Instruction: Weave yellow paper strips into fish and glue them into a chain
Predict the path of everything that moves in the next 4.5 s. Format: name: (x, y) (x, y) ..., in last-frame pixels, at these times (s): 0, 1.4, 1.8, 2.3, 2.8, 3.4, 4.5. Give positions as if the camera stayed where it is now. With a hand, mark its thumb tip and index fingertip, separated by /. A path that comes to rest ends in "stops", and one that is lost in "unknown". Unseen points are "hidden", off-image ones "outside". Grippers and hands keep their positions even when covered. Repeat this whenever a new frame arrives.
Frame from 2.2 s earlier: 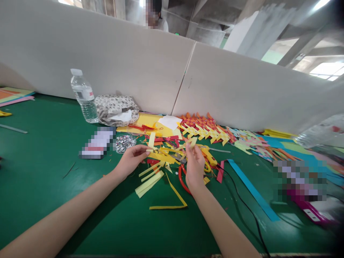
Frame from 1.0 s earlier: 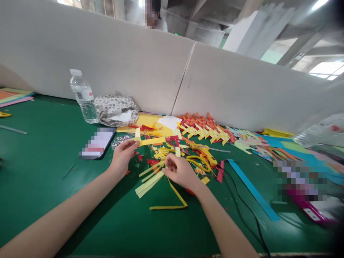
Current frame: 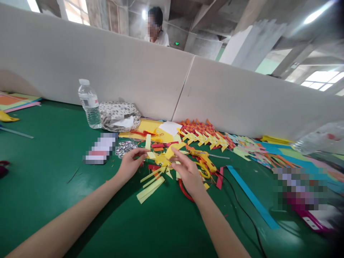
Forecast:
woven yellow paper strip piece: (151, 152) (163, 168) stops
golden yellow paper strip: (173, 150) (180, 156) (180, 156) (179, 156) (181, 156) (179, 156) (174, 158)
left hand: (149, 155)/(150, 152) (154, 170)/(161, 173) (154, 170)/(161, 172) (152, 169)/(161, 171) (155, 171)/(162, 174) (155, 171)/(163, 174) (155, 168)/(162, 170)
right hand: (172, 162)/(169, 149) (184, 152)/(180, 152) (183, 153)/(179, 152) (182, 153)/(179, 152) (184, 153)/(180, 151) (182, 153)/(178, 153) (177, 154)/(174, 151)

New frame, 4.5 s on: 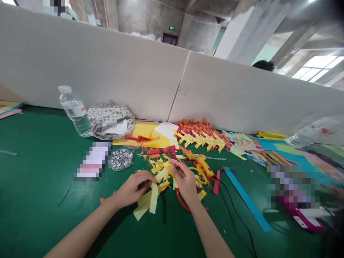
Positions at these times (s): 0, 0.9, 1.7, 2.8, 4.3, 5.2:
woven yellow paper strip piece: (157, 181) (157, 174) (158, 178) (154, 172) (150, 165) (123, 151)
golden yellow paper strip: (169, 170) (158, 183) (156, 187) (157, 181) (152, 171) (128, 158)
left hand: (150, 182)/(157, 184) (152, 178)/(148, 175) (153, 181)/(151, 183) (152, 178)/(149, 171) (145, 167)/(144, 168) (124, 158)/(125, 155)
right hand: (172, 166)/(169, 161) (161, 175)/(167, 156) (158, 181)/(167, 156) (156, 174)/(160, 152) (164, 169)/(164, 159) (177, 178)/(175, 173)

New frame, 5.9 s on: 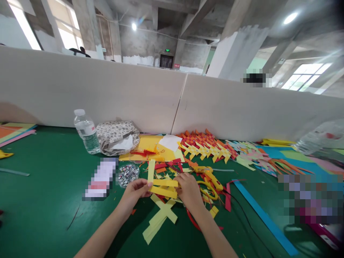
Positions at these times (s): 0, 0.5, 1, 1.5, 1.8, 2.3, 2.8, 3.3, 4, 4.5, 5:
woven yellow paper strip piece: (159, 184) (164, 196) (164, 200) (165, 200) (164, 199) (163, 199) (164, 198) (164, 199) (163, 189) (153, 178) (145, 172)
pale yellow paper strip: (164, 208) (164, 208) (164, 208) (164, 208) (164, 208) (164, 208) (164, 208) (164, 208) (164, 208) (164, 208) (164, 193)
golden yellow paper strip: (163, 192) (166, 207) (165, 210) (166, 211) (166, 211) (167, 209) (166, 208) (167, 211) (163, 199) (157, 185) (149, 175)
golden yellow paper strip: hidden (180, 175) (174, 178) (167, 187) (164, 191) (162, 190) (163, 192) (163, 190) (164, 184) (154, 172) (146, 166)
left hand: (153, 183)/(151, 185) (159, 192)/(156, 194) (160, 196)/(157, 198) (159, 195)/(157, 198) (160, 196)/(158, 198) (160, 196)/(158, 197) (161, 195)/(159, 195) (160, 195)/(158, 193) (155, 186)/(153, 187) (146, 179)/(144, 178) (140, 176)/(136, 174)
right hand: (176, 183)/(173, 184) (184, 175)/(183, 175) (178, 180)/(177, 181) (172, 186)/(172, 189) (168, 190)/(168, 190) (165, 191)/(164, 190) (164, 191)/(164, 193) (167, 189)/(168, 194) (163, 197)/(167, 186) (165, 194)/(171, 179) (165, 191)/(166, 189)

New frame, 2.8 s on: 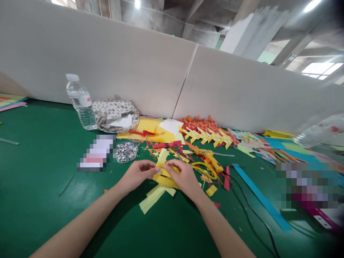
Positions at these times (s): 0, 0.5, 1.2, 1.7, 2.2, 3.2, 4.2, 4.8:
woven yellow paper strip piece: (164, 173) (163, 174) (163, 164) (153, 153) (145, 147) (155, 168) (147, 149) (160, 158)
pale yellow paper strip: (169, 190) (169, 190) (169, 190) (169, 190) (165, 165) (183, 151) (169, 160) (184, 149)
golden yellow paper strip: (166, 181) (166, 184) (163, 174) (157, 160) (149, 150) (160, 171) (152, 153) (165, 164)
golden yellow paper strip: (163, 167) (163, 165) (165, 160) (154, 147) (147, 141) (157, 163) (149, 143) (164, 150)
left hand: (161, 168)/(159, 170) (160, 168)/(157, 168) (155, 160)/(153, 162) (146, 152)/(143, 153) (140, 149)/(135, 149) (148, 166)/(141, 163) (141, 151)/(139, 152) (151, 160)/(152, 160)
right hand: (165, 166)/(164, 168) (167, 164)/(168, 169) (163, 171)/(167, 162) (165, 168)/(172, 156) (165, 166)/(166, 164) (181, 154)/(182, 151) (164, 168)/(165, 166) (181, 154)/(180, 155)

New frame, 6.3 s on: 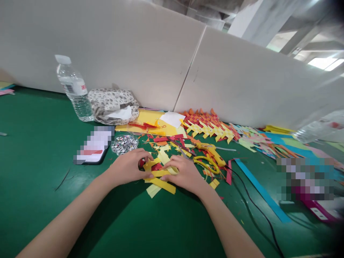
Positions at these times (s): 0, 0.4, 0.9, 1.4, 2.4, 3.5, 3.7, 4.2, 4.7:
pale yellow paper strip: (167, 162) (166, 161) (169, 150) (171, 153) (173, 151) (171, 147) (178, 145) (190, 150) (171, 160)
golden yellow paper strip: (161, 184) (161, 187) (162, 185) (162, 179) (162, 179) (161, 174) (161, 174) (161, 174) (158, 175)
golden yellow paper strip: (154, 163) (153, 166) (158, 162) (158, 161) (159, 160) stops
left hand: (154, 175)/(152, 162) (153, 181)/(151, 166) (153, 180)/(155, 164) (152, 176)/(150, 162) (150, 177)/(150, 165) (151, 165)/(153, 167) stops
right hand: (161, 178)/(164, 171) (162, 173)/(164, 171) (169, 165)/(161, 152) (170, 163)/(164, 152) (168, 163)/(167, 146) (172, 155)/(177, 143) (175, 154)/(173, 160) (179, 162)/(175, 152) (167, 165)/(159, 170)

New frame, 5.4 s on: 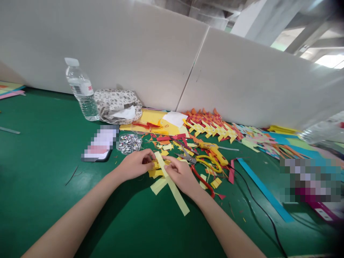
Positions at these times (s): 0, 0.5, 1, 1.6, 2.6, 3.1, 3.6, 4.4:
woven yellow paper strip piece: (158, 167) (157, 163) (158, 163) (159, 163) (158, 161) (160, 159) (156, 148) (167, 153)
pale yellow paper strip: (171, 183) (171, 183) (171, 180) (167, 173) (170, 173) (169, 172) (169, 168) (168, 167)
golden yellow paper strip: (156, 173) (155, 173) (157, 173) (158, 172) (158, 166) (159, 165) (165, 162) (175, 157)
left hand: (155, 163)/(155, 162) (144, 159)/(148, 153) (152, 173)/(152, 165) (152, 170)/(151, 166) (146, 163)/(158, 154) (151, 160)/(158, 161) (143, 148)/(150, 146) (164, 156)/(161, 162)
right hand: (165, 166)/(160, 158) (160, 170)/(165, 155) (162, 168)/(165, 154) (155, 179)/(161, 159) (164, 170)/(160, 166) (164, 171)/(159, 164) (172, 163)/(181, 144) (167, 160)/(176, 152)

